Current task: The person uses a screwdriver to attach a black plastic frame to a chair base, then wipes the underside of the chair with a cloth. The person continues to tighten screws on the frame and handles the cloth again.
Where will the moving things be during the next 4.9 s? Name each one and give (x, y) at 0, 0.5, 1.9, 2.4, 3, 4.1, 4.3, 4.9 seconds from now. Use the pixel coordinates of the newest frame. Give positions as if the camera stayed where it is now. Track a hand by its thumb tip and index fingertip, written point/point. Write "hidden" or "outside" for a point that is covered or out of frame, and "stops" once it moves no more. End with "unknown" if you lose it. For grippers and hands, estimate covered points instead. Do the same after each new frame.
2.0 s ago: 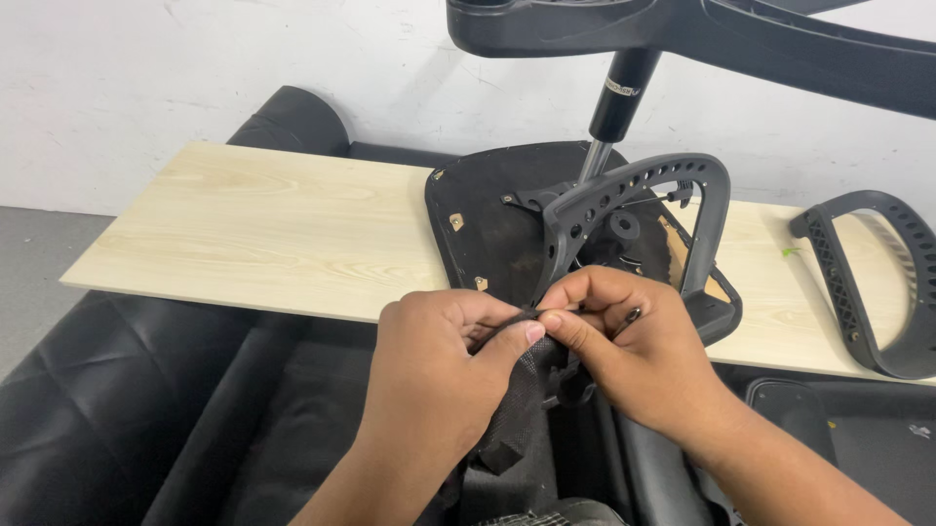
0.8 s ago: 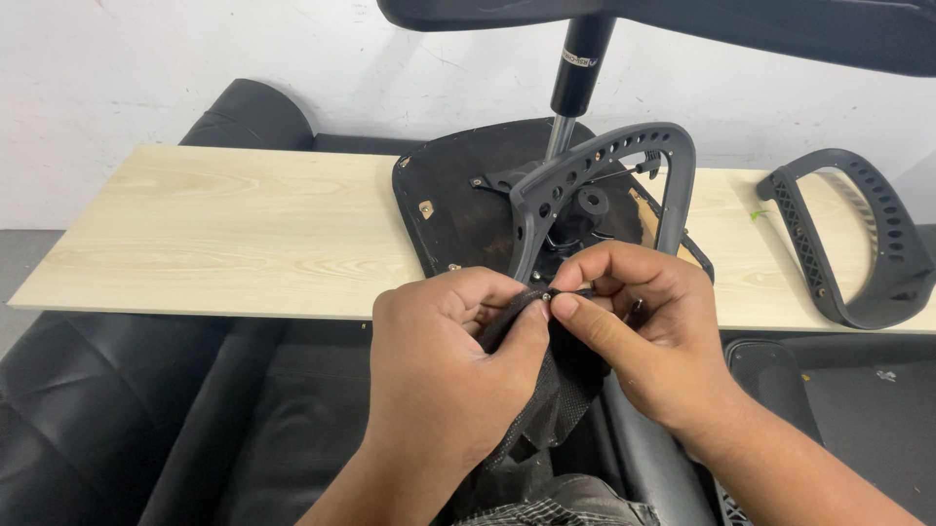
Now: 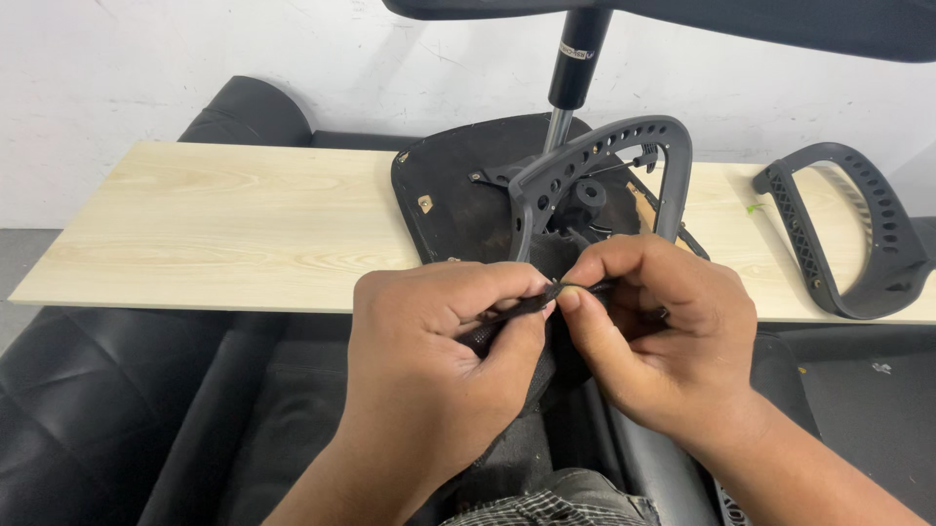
black fabric cloth: (544, 358) (550, 361) (511, 374) (524, 372) (664, 346) (764, 280) (747, 283) (762, 242)
black-handled screwdriver: hidden hidden (637, 371) (653, 392) (814, 380) (786, 370) (776, 381) (766, 347)
left hand: (539, 304)/(544, 287) (552, 313)/(546, 294) (517, 314)/(522, 295) (520, 314)/(519, 300) (598, 303)/(587, 307) (666, 305)/(649, 313) (656, 314)/(645, 324) (693, 335)/(664, 331)
right hand: (572, 289)/(579, 277) (577, 290)/(579, 284) (587, 268)/(577, 270) (634, 289)/(631, 302) (773, 301)/(766, 306) (831, 293)/(831, 310) (811, 302)/(815, 329) (749, 255)/(771, 275)

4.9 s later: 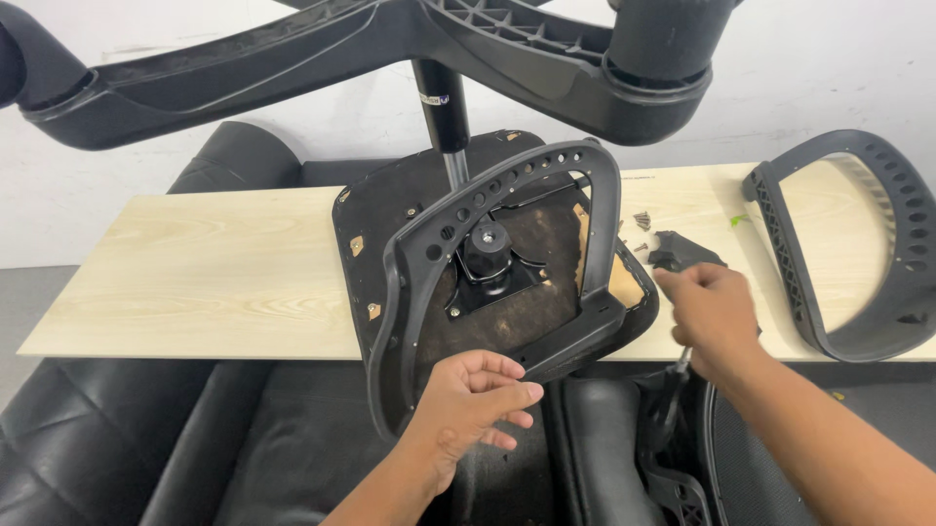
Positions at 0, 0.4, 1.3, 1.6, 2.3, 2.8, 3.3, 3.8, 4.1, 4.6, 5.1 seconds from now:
black fabric cloth: (684, 256) (700, 276) stops
black-handled screwdriver: (673, 383) (571, 399) (460, 372) (498, 369) (454, 418) (456, 425) (455, 425) (480, 388) (547, 330) (554, 318) (450, 344)
black plastic armrest frame: (500, 278) (500, 278) (500, 278) (500, 278) (516, 277) (518, 273) (517, 279) (515, 285) (501, 289) (463, 305) (368, 342)
left hand: (532, 387)/(524, 376) (534, 399)/(529, 370) (443, 360)/(464, 361) (400, 338)/(411, 341) (434, 410)/(426, 389) (439, 415)/(433, 399) (432, 410)/(428, 382) (420, 387)/(411, 374) (405, 344)/(409, 343) (358, 397)/(372, 404) (281, 469)/(306, 471)
right hand: (658, 275)/(680, 298) (517, 315)/(553, 328) (471, 409)/(478, 388) (505, 411)/(522, 373) (458, 447)/(468, 407) (456, 453)/(474, 417) (457, 455)/(476, 422) (491, 416)/(509, 388) (550, 367)/(564, 367) (553, 363)/(569, 354) (466, 390)/(479, 370)

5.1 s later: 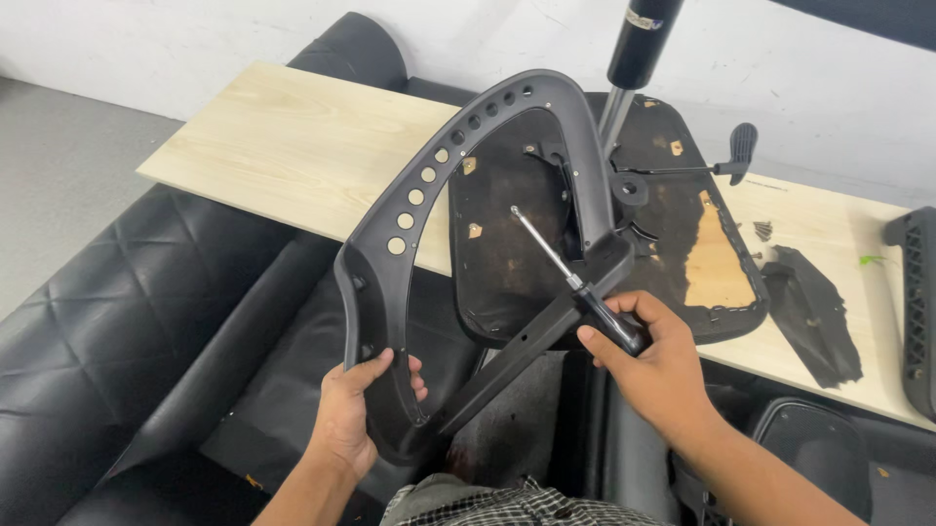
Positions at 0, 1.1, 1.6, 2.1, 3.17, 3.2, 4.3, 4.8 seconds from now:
black-handled screwdriver: (579, 288) (482, 270) (472, 252) (462, 238) (375, 207) (373, 208) (305, 151) (323, 155)
black plastic armrest frame: (486, 266) (403, 228) (402, 224) (406, 212) (338, 174) (338, 175) (325, 138) (344, 132)
upturned black office chair: (603, 219) (603, 219) (596, 220) (596, 212) (550, 188) stops
left hand: (390, 349)/(408, 360) (354, 277)/(398, 299) (355, 276)/(397, 289) (372, 252)/(395, 275) (300, 217)/(313, 232) (299, 217)/(312, 233) (312, 189)/(322, 208) (334, 192)/(340, 205)
right hand: (584, 334)/(598, 321) (477, 290)/(480, 298) (473, 270)/(471, 280) (463, 254)/(460, 264) (359, 225)/(388, 221) (359, 227)/(388, 221) (302, 148)/(317, 126) (323, 154)/(337, 134)

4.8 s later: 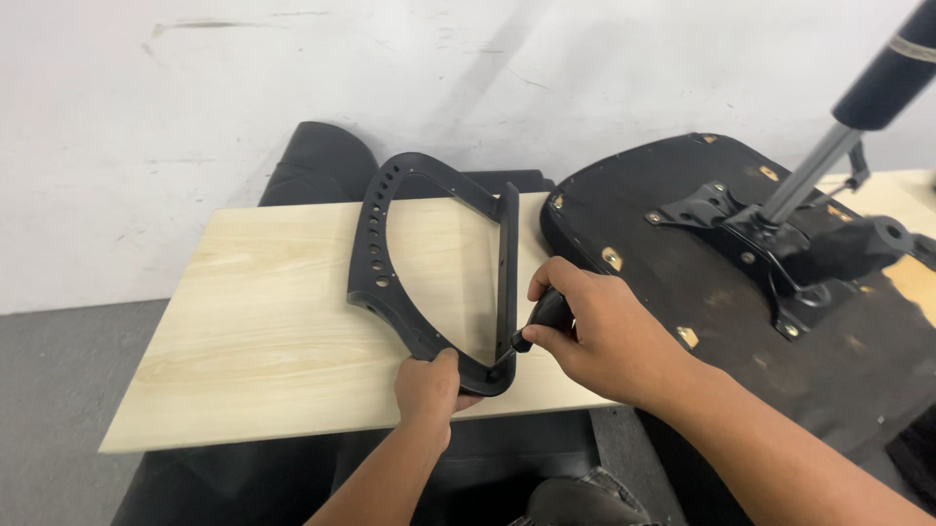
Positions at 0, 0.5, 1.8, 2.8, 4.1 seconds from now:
black-handled screwdriver: (526, 336) (532, 340) (553, 342) (552, 341) (549, 335)
black plastic armrest frame: (436, 270) (438, 266) (448, 268) (450, 271) (459, 270)
left hand: (451, 354)/(452, 364) (451, 351)/(457, 362) (486, 334)/(486, 355) (493, 351)/(488, 363) (499, 351)/(500, 361)
right hand: (528, 336)/(534, 299) (531, 341)/(543, 305) (550, 361)/(547, 344) (547, 321)/(585, 325) (546, 312)/(574, 310)

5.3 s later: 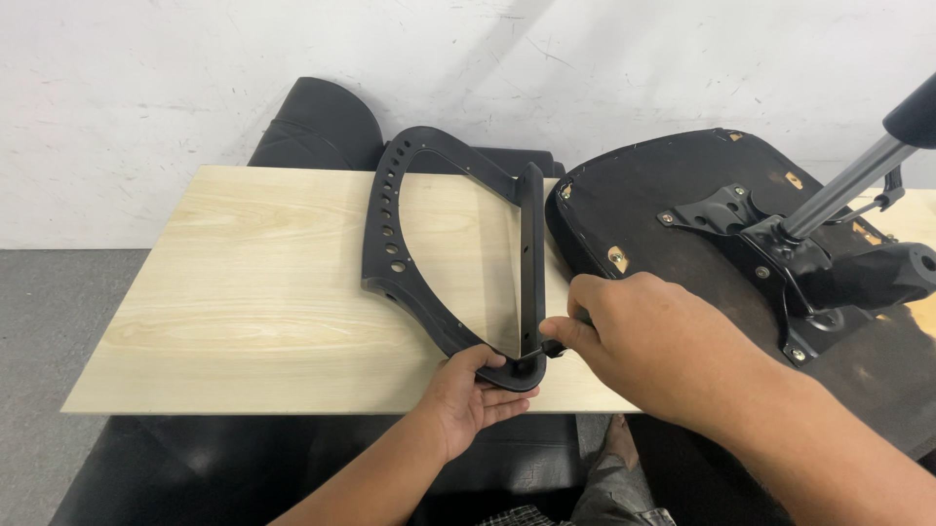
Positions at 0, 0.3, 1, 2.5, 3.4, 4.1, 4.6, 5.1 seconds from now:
black-handled screwdriver: (553, 348) (550, 336) (543, 329) (547, 325) stops
left hand: (496, 355)/(519, 366) (497, 364)/(516, 369) (527, 358)/(523, 361) (503, 329)/(513, 352) (495, 351)/(518, 358) (497, 353)/(514, 356) (494, 350)/(504, 353) (496, 352)/(513, 356)
right hand: (552, 326)/(590, 334) (599, 335)/(570, 340) (595, 325)/(559, 320) (559, 309)/(541, 287) (556, 311)/(556, 290) (557, 309)/(567, 286) (544, 317)/(562, 283) (552, 298)/(569, 278)

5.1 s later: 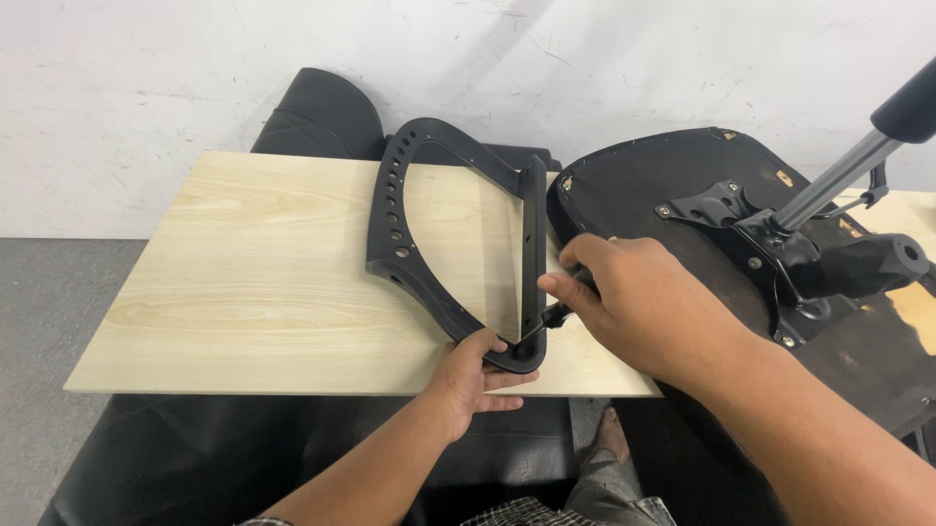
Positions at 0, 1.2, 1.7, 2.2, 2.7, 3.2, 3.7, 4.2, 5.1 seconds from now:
black-handled screwdriver: (556, 314) (601, 293) (587, 315) (599, 312) (599, 307) stops
left hand: (497, 342)/(514, 347) (544, 358)/(534, 336) (551, 375)/(517, 355) (507, 355)/(506, 351) (503, 364)/(500, 361) (498, 357)/(494, 361) (504, 369)/(495, 361) (497, 376)/(501, 371) (491, 377)/(496, 361)
right hand: (557, 287)/(573, 269) (639, 284)/(644, 276) (640, 315)/(632, 315) (652, 303)/(648, 301) (652, 292)/(642, 299) stops

